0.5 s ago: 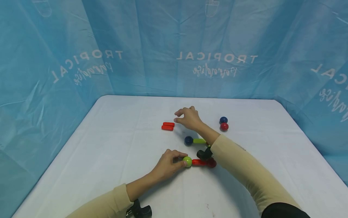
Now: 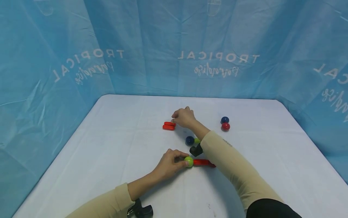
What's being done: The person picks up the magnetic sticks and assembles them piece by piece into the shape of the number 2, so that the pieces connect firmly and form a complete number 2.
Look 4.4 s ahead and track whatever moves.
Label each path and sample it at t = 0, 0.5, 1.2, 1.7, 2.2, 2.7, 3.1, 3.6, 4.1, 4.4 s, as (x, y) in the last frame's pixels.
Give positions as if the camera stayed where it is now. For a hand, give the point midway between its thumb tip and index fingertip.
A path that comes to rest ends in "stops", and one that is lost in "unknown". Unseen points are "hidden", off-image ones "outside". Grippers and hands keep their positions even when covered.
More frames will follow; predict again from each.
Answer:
red magnetic stick: (170, 124) (170, 124) (197, 130) (204, 168) (198, 171) (190, 175) stops
right hand: (169, 119) (170, 123) (196, 133) (204, 172) (197, 176) (189, 181) (188, 181) (205, 158) (223, 129) (223, 126)

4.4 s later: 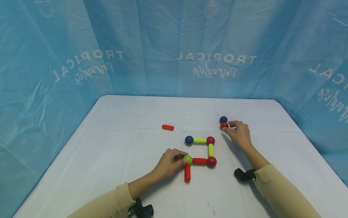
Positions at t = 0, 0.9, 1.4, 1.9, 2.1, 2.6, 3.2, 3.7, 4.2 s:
red magnetic ball: (224, 126) (228, 130) (224, 162) (201, 185) (194, 189) (189, 188) stops
right hand: (222, 126) (225, 131) (220, 163) (198, 186) (191, 189) (186, 188) (191, 178) (191, 145) (180, 126)

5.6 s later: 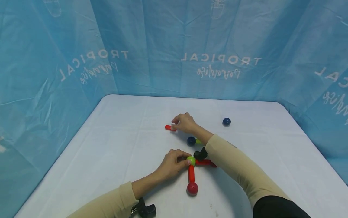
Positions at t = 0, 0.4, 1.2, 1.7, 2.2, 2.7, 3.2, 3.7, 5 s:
magnetic stick-and-ball assembly: (205, 153) (205, 152) (205, 152) (205, 152) (205, 152) (205, 152) (205, 152) (205, 152) (198, 148)
red magnetic stick: (191, 174) (191, 174) (191, 174) (191, 174) (191, 174) (191, 174) (191, 174) (191, 174) (186, 157)
red magnetic stick: (171, 128) (170, 128) (172, 122) (182, 119) (200, 132) (211, 162) (210, 185) (207, 189) (200, 169)
red magnetic ball: (192, 188) (192, 188) (192, 188) (192, 188) (192, 188) (192, 188) (192, 188) (192, 188) (187, 168)
left hand: (187, 159) (187, 159) (187, 159) (187, 159) (187, 158) (187, 159) (187, 159) (187, 159) (180, 143)
right hand: (168, 125) (169, 127) (170, 123) (180, 120) (198, 133) (209, 162) (207, 184) (204, 188) (198, 168)

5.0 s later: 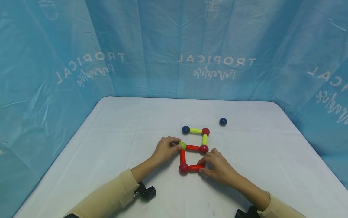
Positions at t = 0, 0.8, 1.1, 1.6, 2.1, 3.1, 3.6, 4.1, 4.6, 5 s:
dark blue magnetic ball: (223, 122) (223, 122) (223, 122) (223, 122) (223, 122) (224, 123) (223, 137) (214, 161) (209, 169) (209, 168)
left hand: (178, 144) (182, 165) stops
right hand: (195, 168) (195, 168) (195, 168) (202, 149) (218, 123) (220, 122) (218, 137) (209, 160) (205, 167) (204, 164)

